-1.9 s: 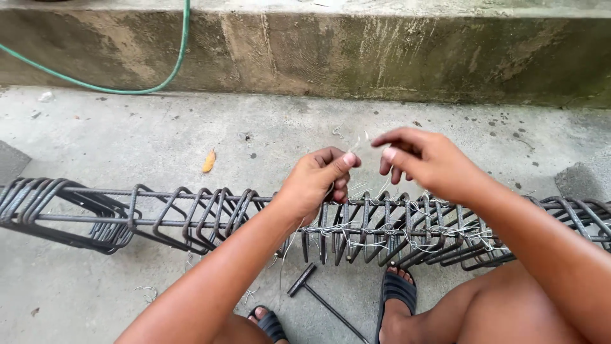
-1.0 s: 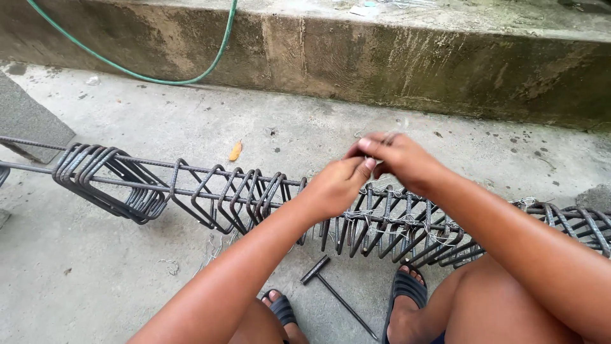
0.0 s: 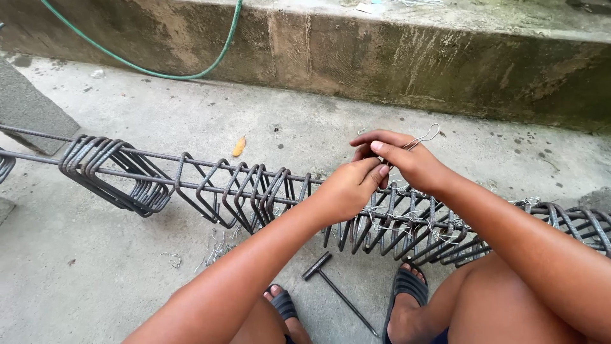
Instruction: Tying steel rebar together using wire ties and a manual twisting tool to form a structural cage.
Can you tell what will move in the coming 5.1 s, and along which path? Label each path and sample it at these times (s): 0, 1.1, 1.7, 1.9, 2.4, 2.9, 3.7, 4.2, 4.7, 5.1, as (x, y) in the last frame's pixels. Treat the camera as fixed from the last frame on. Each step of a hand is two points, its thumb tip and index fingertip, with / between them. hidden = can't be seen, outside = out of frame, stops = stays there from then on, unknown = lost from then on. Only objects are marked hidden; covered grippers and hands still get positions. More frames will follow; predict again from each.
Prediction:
folded silver tie wire: (401, 150) (400, 164) (395, 140) (399, 122) (342, 118) (264, 167) (265, 171) (271, 181) (296, 159) (294, 172)
rectangular rebar stirrup: (327, 232) (327, 232) (327, 232) (327, 232) (327, 232) (327, 232) (301, 207) (309, 210) stops
left hand: (387, 166)/(383, 184) (376, 172)/(377, 193) (339, 119)/(360, 138) (353, 135)/(353, 114) (333, 105)/(346, 110) (268, 160)/(264, 167) (254, 168)/(254, 175) (261, 170)/(263, 176) (292, 156)/(294, 158) (293, 168)/(296, 174)
right hand: (375, 144)/(354, 142) (377, 148)/(357, 139) (398, 110)/(380, 111) (401, 99)/(382, 101) (366, 113)/(352, 119) (347, 289)/(350, 274) (292, 228)/(289, 178) (301, 227)/(299, 178) (341, 186)/(336, 167) (391, 175)/(385, 158)

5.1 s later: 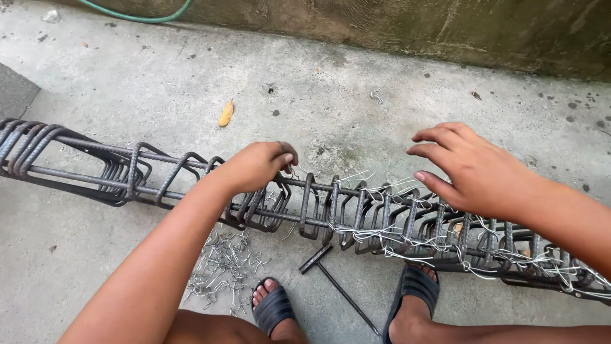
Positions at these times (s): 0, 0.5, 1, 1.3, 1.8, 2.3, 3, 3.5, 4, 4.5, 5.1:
T-handled steel twisting hook: (341, 290) (341, 290) (341, 290) (341, 290) (341, 290) (341, 290) (341, 290) (349, 285) (345, 285) (290, 321) (407, 339)
folded silver tie wire: (289, 164) (293, 157) (294, 155) (295, 161) (305, 173) (314, 170) stops
left hand: (288, 158)/(293, 162) (290, 153)/(303, 161) (296, 157)/(302, 165) (300, 164)/(298, 169) (302, 179)/(303, 179) (303, 185)/(307, 179) (284, 195)/(276, 193) (276, 183)/(280, 186) (274, 181)/(278, 182) (269, 185)/(272, 184) (268, 186)/(270, 185)
right hand: (420, 176)/(413, 150) (361, 191)/(361, 178) (326, 200)/(331, 198) (327, 193)/(329, 192) (320, 172)/(325, 172) (315, 167)/(318, 169) (338, 327)/(342, 312) (339, 276)/(336, 255) (327, 274)/(333, 270) (286, 341)/(271, 308) outside

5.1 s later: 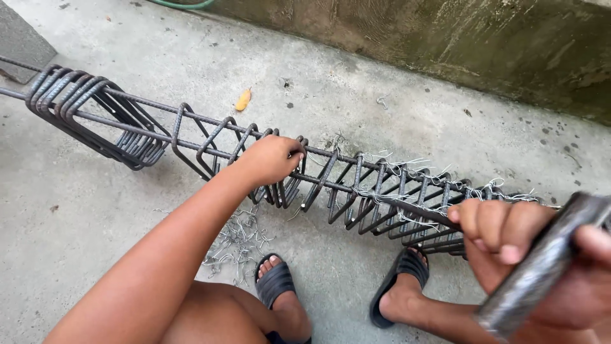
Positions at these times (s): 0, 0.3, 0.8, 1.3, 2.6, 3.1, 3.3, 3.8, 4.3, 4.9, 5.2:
T-handled steel twisting hook: (458, 226) (394, 216) (356, 193) (357, 181) (412, 178) (389, 204) (379, 201) (393, 196) (420, 136) (406, 123) (391, 111)
folded silver tie wire: (337, 145) (337, 145) (337, 145) (337, 145) (342, 123) (336, 137) (336, 136) (339, 143) stops
left hand: (296, 155)/(296, 158) (296, 155)/(298, 157) (329, 170)/(310, 176) (330, 170)/(315, 177) (342, 136)/(333, 129) (342, 142)/(333, 142) (341, 140)/(332, 142) (345, 144)/(337, 144) (345, 143)/(337, 147) (344, 150)/(335, 152) (347, 154)/(337, 156)
right hand: (580, 229)/(516, 268) (407, 306)/(415, 301) (359, 278)/(368, 266) (353, 273)/(372, 262) (444, 237)/(428, 220) (411, 269)/(402, 242) (398, 269)/(387, 238) (414, 237)/(417, 208) (471, 128)/(471, 133) (448, 105)/(467, 119) (421, 79)/(424, 92)

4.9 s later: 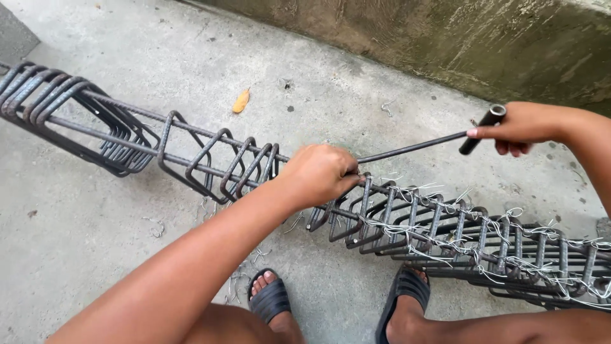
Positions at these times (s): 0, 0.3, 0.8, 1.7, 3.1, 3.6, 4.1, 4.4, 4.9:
T-handled steel twisting hook: (423, 145) (407, 131) (397, 121) (364, 104) (274, 208) (302, 229) (322, 237) (335, 238) (380, 240)
folded silver tie wire: (356, 167) (358, 167) (351, 173) (352, 176) (337, 169) (348, 171) (346, 168) (344, 167) (350, 168)
rectangular rebar stirrup: (325, 212) (325, 212) (339, 203) (342, 197) (330, 196) stops
left hand: (360, 176)/(350, 176) (363, 180)/(351, 181) (357, 188)/(343, 177) (342, 197)/(328, 197) (373, 318)/(371, 305) outside (314, 211)/(326, 151) (329, 220)/(336, 157) (330, 219)/(337, 162)
right hand: (471, 131)/(487, 146) (442, 100)/(444, 112) (426, 74)/(431, 78) (367, 37)/(366, 45) (208, 258)/(207, 261) (261, 310)/(263, 303) (282, 335)/(294, 318) outside/(324, 325) (418, 336)/(407, 322)

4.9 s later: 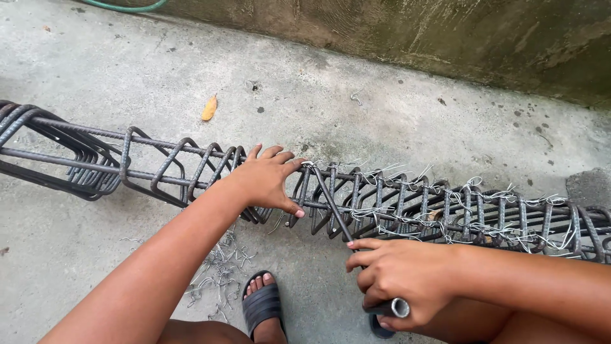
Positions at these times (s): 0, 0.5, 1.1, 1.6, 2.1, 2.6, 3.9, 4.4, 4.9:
T-handled steel twisting hook: (345, 232) (359, 226) (360, 226) (353, 233) (361, 235) (371, 198) (359, 187) (364, 179) (373, 152)
left hand: (301, 218)/(302, 161) (303, 220)/(305, 160) (305, 219)/(304, 159) (303, 220)/(304, 160) (306, 218)/(311, 151) (308, 218)/(313, 159) (308, 216)/(320, 163) (310, 217)/(322, 163) (311, 217)/(327, 160)
right hand: (388, 321)/(379, 309) (406, 307)/(397, 292) (404, 300)/(384, 288) (404, 292)/(351, 290) (407, 314)/(399, 333) (405, 290)/(378, 270) (398, 250)/(398, 245) (401, 234)/(398, 235) (421, 203)/(398, 200)

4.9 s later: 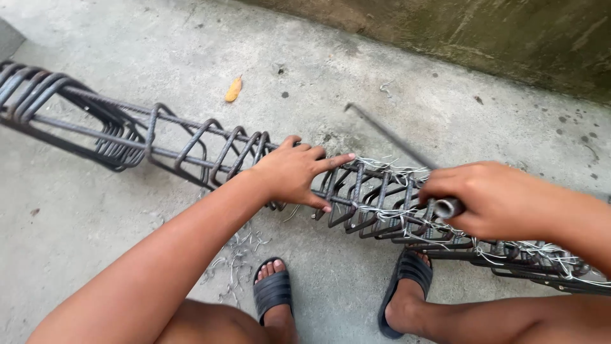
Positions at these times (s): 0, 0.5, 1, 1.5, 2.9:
T-handled steel twisting hook: (406, 151) (429, 146) (460, 136) (466, 187) (362, 208)
left hand: (331, 214)/(354, 155) (332, 217)/(352, 158) (331, 212)/(351, 155) (322, 204)/(332, 153) (337, 187)/(315, 158)
right hand: (455, 212)/(428, 206) (469, 172)/(450, 162) (516, 147)/(498, 138) (541, 177)/(517, 162) (399, 204)/(387, 201)

